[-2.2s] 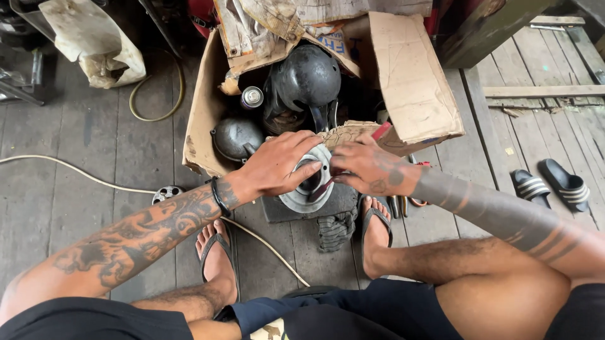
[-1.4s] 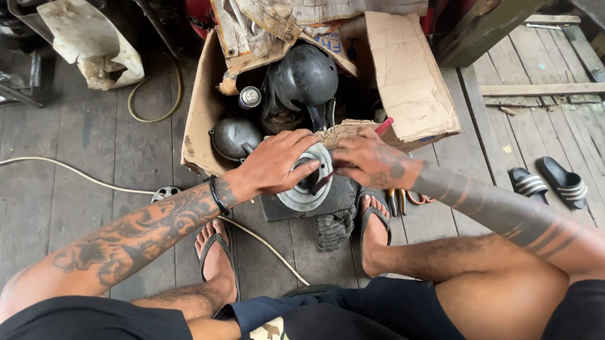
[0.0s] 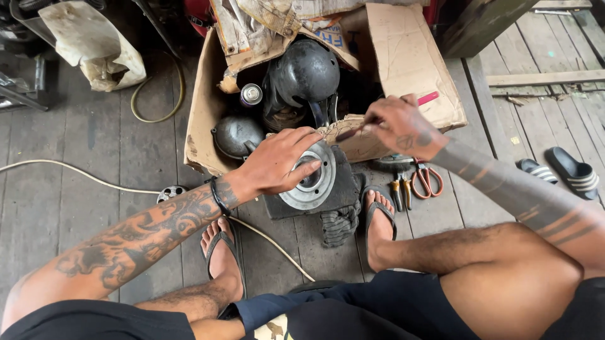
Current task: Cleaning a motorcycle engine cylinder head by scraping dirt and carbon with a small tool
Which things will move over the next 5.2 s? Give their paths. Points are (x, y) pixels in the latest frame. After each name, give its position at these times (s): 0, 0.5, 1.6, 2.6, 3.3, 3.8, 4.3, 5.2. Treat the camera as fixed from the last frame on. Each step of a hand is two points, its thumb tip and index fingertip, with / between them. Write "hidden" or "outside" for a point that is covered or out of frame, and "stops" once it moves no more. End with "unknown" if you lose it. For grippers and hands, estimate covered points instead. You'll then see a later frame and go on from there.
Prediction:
red-handled small wire brush: (386, 117) (357, 153) (358, 174) (368, 152) (369, 169) (376, 146) (353, 132) (329, 164)
left hand: (316, 164)/(318, 137) (311, 159)/(322, 131) (314, 158)/(324, 130) (320, 161)/(325, 131) (320, 162)/(325, 131) (318, 160)/(325, 131) (312, 157)/(319, 132) (280, 125)/(309, 119)
right hand: (364, 136)/(363, 124) (342, 167)/(338, 157) (343, 179)/(336, 171) (347, 167)/(342, 162) (355, 174)/(350, 169) (358, 159)/(354, 155) (340, 152)/(330, 153) (319, 171)/(310, 166)

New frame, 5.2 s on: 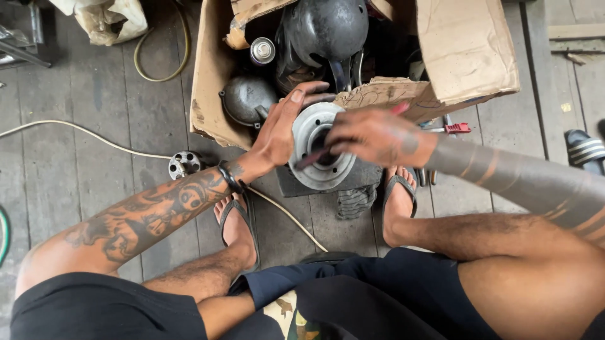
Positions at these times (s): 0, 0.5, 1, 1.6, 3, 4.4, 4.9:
red-handled small wire brush: (351, 136) (366, 109) (352, 129) (349, 139) (367, 137) (395, 93) (379, 123)
left hand: (296, 91)/(331, 83) (296, 90)/(331, 83) (289, 84)/(327, 76) (289, 80)/(331, 75) (307, 93)/(329, 86) (320, 106)/(332, 89) (320, 106)/(332, 88)
right hand: (339, 144)/(329, 137) (349, 123)/(341, 119) (338, 138)/(331, 133) (337, 136)/(331, 134) (349, 141)/(342, 139) (368, 113)/(364, 108) (364, 135)/(354, 128)

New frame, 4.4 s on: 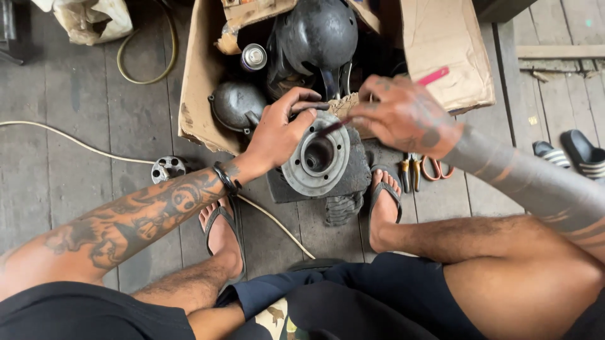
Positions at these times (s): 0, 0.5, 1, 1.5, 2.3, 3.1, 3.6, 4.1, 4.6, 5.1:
red-handled small wire brush: (382, 103) (366, 131) (391, 99) (387, 113) (385, 118) (375, 122) (369, 127) (386, 98) (363, 120) (367, 117)
right hand: (357, 121)/(352, 116) (353, 143)/(342, 136) (370, 117)/(366, 109) (371, 125)/(365, 121) (367, 130)/(363, 128) (355, 142)/(350, 136) (347, 146)/(341, 139) (359, 126)/(356, 116) (342, 140)/(336, 136) (344, 139)/(341, 135)

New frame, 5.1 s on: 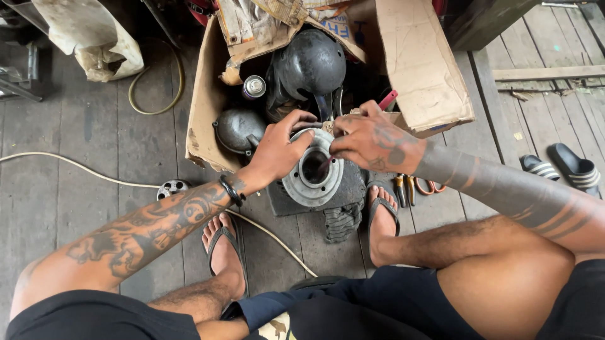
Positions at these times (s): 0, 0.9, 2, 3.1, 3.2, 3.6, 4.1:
red-handled small wire brush: (355, 131) (360, 144) (363, 140) (366, 142) (368, 140) (361, 132) (358, 133)

